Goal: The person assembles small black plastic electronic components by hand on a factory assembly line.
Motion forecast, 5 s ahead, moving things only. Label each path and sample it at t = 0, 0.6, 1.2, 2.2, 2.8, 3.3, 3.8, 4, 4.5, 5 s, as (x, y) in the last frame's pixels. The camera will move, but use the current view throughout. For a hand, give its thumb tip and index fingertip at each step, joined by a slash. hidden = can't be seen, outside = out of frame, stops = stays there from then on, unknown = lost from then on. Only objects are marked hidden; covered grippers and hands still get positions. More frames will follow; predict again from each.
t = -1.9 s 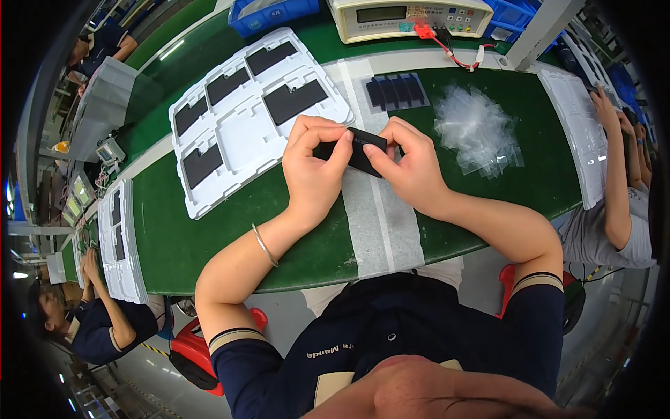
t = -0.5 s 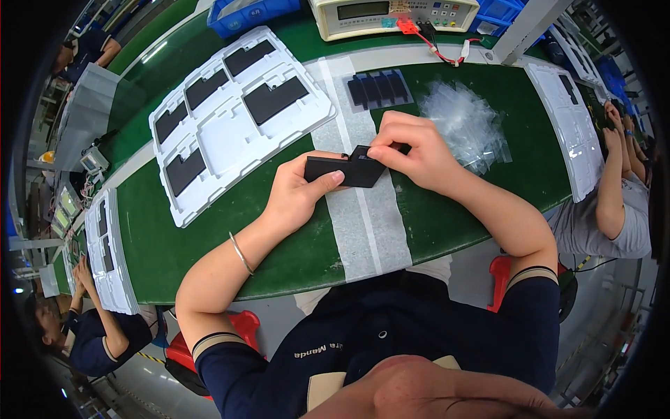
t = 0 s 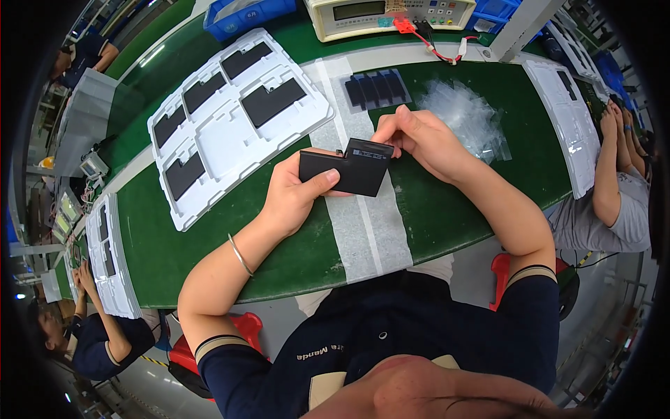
black L-shaped battery: (350, 171) (341, 165) (349, 175) (350, 171) (350, 162) (349, 166) (363, 179) (366, 180) (355, 171) (351, 181)
left hand: (336, 172)/(341, 161) (328, 165)/(334, 155) (334, 172)/(344, 169) (339, 178)/(343, 170) (331, 167)/(337, 160) (336, 174)/(343, 162) (350, 186)/(354, 172) (348, 183)/(353, 171) (337, 181)/(344, 163) (344, 186)/(350, 168)
right hand: (394, 109)/(377, 151) (384, 153)/(383, 137) (382, 149)/(397, 141) (380, 138)/(386, 156) (388, 113)/(375, 143) (376, 143)/(376, 143) (367, 154)/(368, 155) (366, 152)/(368, 155) (392, 160)/(380, 145) (382, 170)/(367, 159)

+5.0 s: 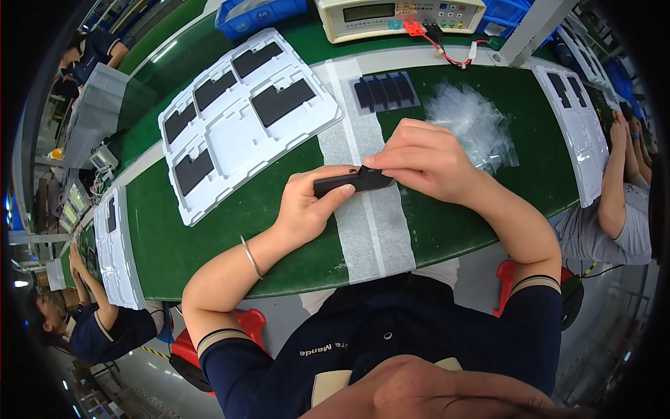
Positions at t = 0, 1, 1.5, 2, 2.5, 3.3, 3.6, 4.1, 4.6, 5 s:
black L-shaped battery: (356, 182) (243, 120) (239, 137) (233, 135) stops
black L-shaped battery: (194, 171) (194, 171) (194, 171) (194, 171) (194, 171) (194, 171) (194, 171) (194, 171) (197, 168) (177, 167)
clear sheet of black adhesive strips: (384, 91) (384, 91) (384, 91) (384, 91) (378, 92) (378, 153) (369, 212) (357, 197) stops
clear plastic backing film: hidden hidden hidden hidden hidden hidden (371, 204) (454, 136) hidden hidden
left hand: (351, 187)/(357, 169) (229, 132)/(234, 122) (232, 155)/(232, 139) (300, 120)/(302, 97) (370, 100)/(362, 69) (371, 157)/(374, 129) (369, 214)/(377, 195) (343, 202)/(352, 168) (195, 189)/(181, 160) (168, 165)/(166, 158)
right hand: (388, 171)/(373, 161) (386, 150)/(382, 132) (385, 155)/(382, 151) (423, 74)/(413, 75) (438, 60)/(431, 60) (390, 133)/(409, 124) (381, 197)/(395, 186) (448, 114)/(453, 108) (400, 156)/(396, 139) (396, 162)/(389, 147)

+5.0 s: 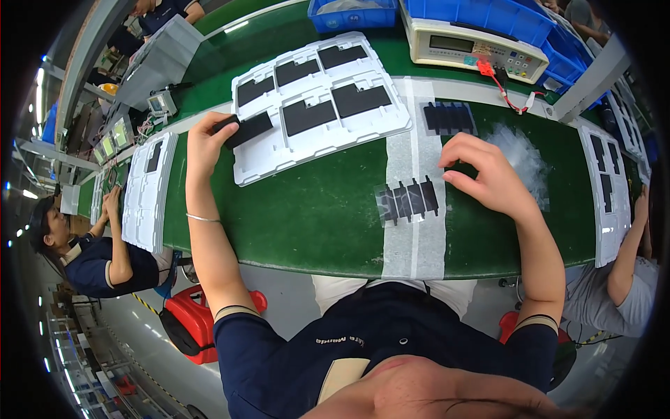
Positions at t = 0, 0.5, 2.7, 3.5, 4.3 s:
black L-shaped battery: (245, 129) (422, 181) (461, 177) (458, 214) (451, 218)
clear sheet of black adhesive strips: (407, 201) (407, 201) (410, 198) (396, 208) (395, 215)
left hand: (237, 125)/(235, 118) (408, 167)/(412, 174) (400, 241)/(413, 214) (386, 250)/(403, 224) (393, 252)/(404, 230)
right hand: (449, 180)/(447, 165) (436, 186)/(439, 189) (473, 199)/(476, 192) (468, 261)/(449, 202) (459, 262)/(439, 209)

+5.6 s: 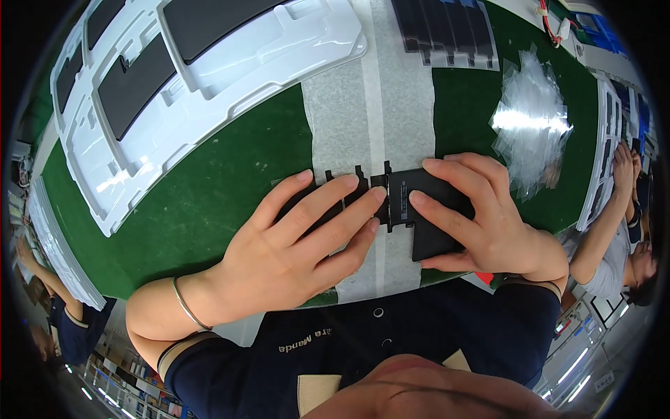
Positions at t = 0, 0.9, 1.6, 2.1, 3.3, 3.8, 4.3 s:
black L-shaped battery: (433, 207) (410, 283) (371, 296) (373, 306) (379, 299) (379, 298) (405, 282)
clear sheet of black adhesive strips: (341, 199) (448, 241) (414, 264) (426, 254) stops
left hand: (343, 265)/(357, 231) (355, 305)/(325, 290) (357, 293)/(325, 277) (360, 306)/(318, 291) (369, 300)/(378, 299) (379, 299)/(380, 317) (408, 308)/(380, 305)
right hand: (436, 263)/(420, 201) (446, 268)/(452, 246) (450, 268)/(441, 268) (419, 290)/(420, 271) (395, 298)/(399, 291) (392, 293)/(403, 294) (410, 282)/(428, 283)

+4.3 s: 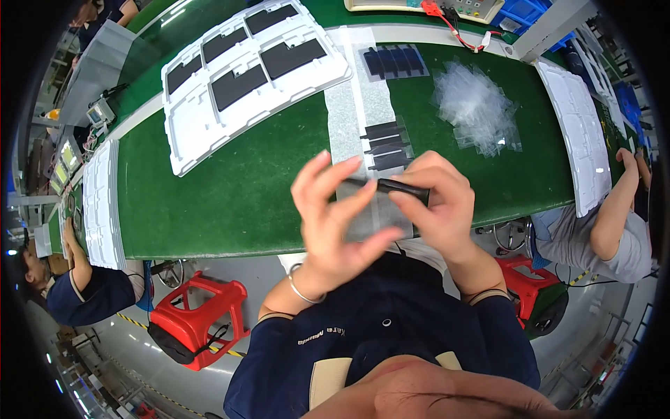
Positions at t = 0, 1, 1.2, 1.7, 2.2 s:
black L-shaped battery: (385, 188) (362, 223) (357, 218) (352, 207) (353, 209)
left hand: (397, 226)/(360, 175) (361, 228)/(349, 210) (361, 222)/(343, 214) (342, 212)/(293, 160) (339, 227)/(338, 192)
right hand: (392, 196)/(400, 180) (393, 206)/(402, 196) (359, 231)/(384, 175) (385, 193)/(386, 181) (379, 208)/(375, 175)

